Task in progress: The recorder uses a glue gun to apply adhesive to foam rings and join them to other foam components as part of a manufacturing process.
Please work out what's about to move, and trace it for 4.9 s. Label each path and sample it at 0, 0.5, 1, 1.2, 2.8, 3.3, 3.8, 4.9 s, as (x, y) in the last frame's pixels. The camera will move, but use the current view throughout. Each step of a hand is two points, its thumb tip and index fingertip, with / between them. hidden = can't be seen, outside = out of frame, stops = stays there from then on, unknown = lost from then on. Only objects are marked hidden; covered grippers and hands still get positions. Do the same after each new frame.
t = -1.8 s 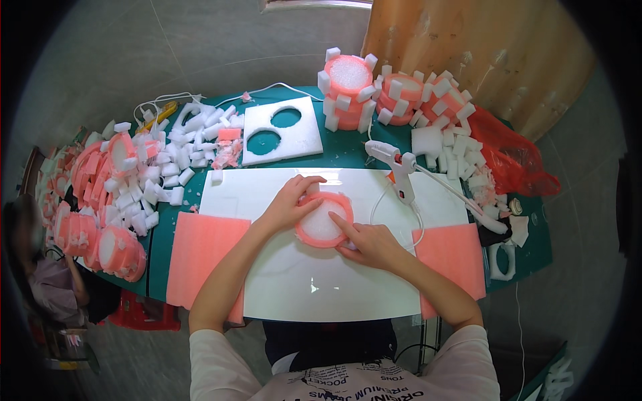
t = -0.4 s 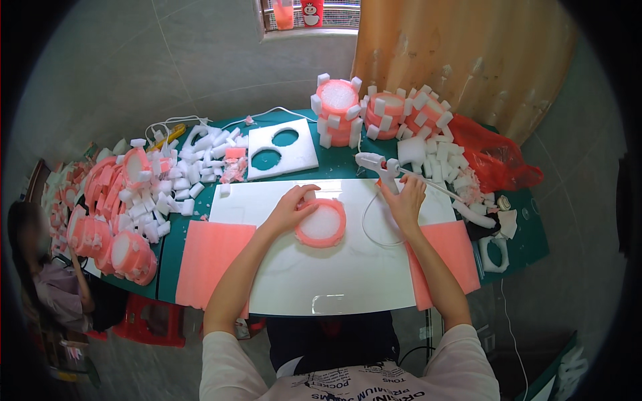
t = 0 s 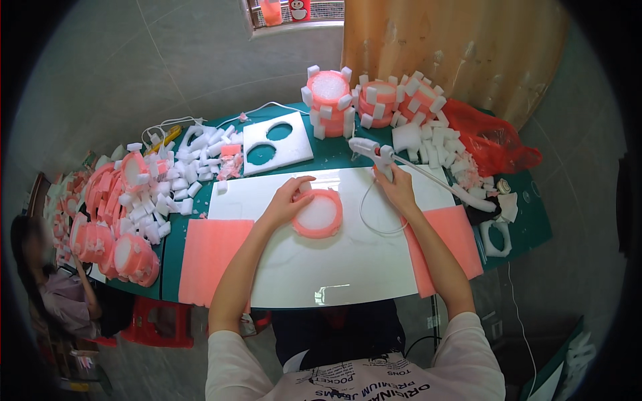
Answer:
white hot glue gun: (378, 156) (379, 164) (364, 197) (361, 201) (364, 203) (365, 183) (378, 157) (374, 154)
pink foam ring with white center: (317, 214) (309, 210) (296, 199) stops
left hand: (311, 199)/(313, 181) (306, 195)/(302, 168) (292, 186)/(285, 164) (292, 185)/(285, 165) (293, 186)/(287, 167) (294, 185)/(288, 167) (294, 185)/(288, 168) (234, 167)/(227, 159)
right hand: (375, 173)/(381, 171) (373, 180)/(367, 175) (365, 212)/(363, 207) (365, 217)/(363, 210) (363, 224)/(361, 208) (358, 200)/(360, 197) (377, 179)/(385, 165) (382, 181)/(398, 189)

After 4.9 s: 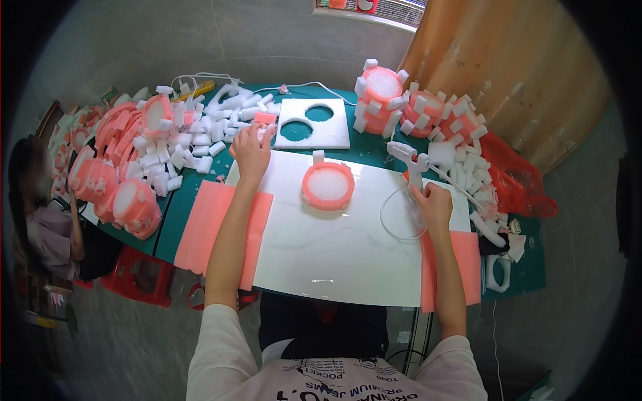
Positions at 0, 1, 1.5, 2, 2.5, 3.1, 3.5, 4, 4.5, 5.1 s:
small white foam block: hidden hidden hidden (182, 136) (334, 157) (361, 202) (362, 205) (375, 198) (372, 205) (358, 216)
left hand: (266, 136)/(261, 126) (279, 139)/(281, 132) (193, 158)/(195, 152) (184, 138)/(182, 132) (331, 162)/(334, 149) (375, 215)/(370, 205) (375, 219)/(371, 225) (337, 182)/(338, 177) (331, 177)/(320, 149) (340, 182)/(334, 154)
right hand: (411, 189)/(424, 202) (378, 209)/(391, 217) (375, 212)/(387, 218) (375, 212)/(385, 217) (377, 203)/(379, 181) (372, 210)/(365, 188) (369, 214)/(358, 196) (377, 204)/(368, 195) (371, 212)/(367, 193) (359, 224)/(357, 214)

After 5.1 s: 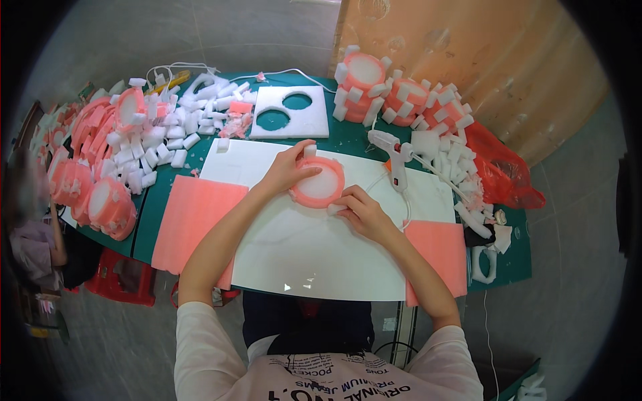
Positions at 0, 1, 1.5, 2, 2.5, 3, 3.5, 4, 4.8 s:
small white foam block: (337, 208) (331, 213) stops
left hand: (318, 172)/(312, 143) (318, 180)/(320, 151) (319, 180)/(321, 154) (321, 178)/(321, 154) (320, 178)/(321, 155) (317, 172)/(319, 153) (309, 191)/(316, 148) (302, 222)/(320, 154) (309, 219)/(322, 161)
right hand: (339, 216)/(336, 205) (335, 218)/(336, 198) (330, 224)/(336, 208) (330, 224)/(336, 217) (329, 226)/(335, 220) (326, 227)/(329, 206) (327, 229)/(335, 207) (327, 230)/(337, 207) (327, 227)/(317, 200)

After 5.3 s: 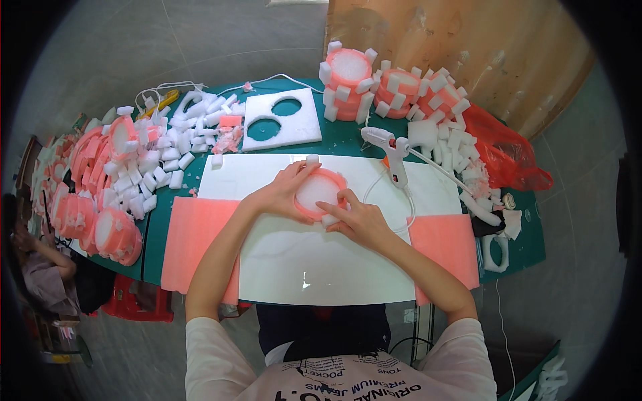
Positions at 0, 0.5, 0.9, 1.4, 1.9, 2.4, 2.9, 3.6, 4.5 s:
left hand: (310, 226)/(315, 164) (306, 215)/(317, 165) (308, 201)/(319, 164) (308, 227)/(318, 167) stops

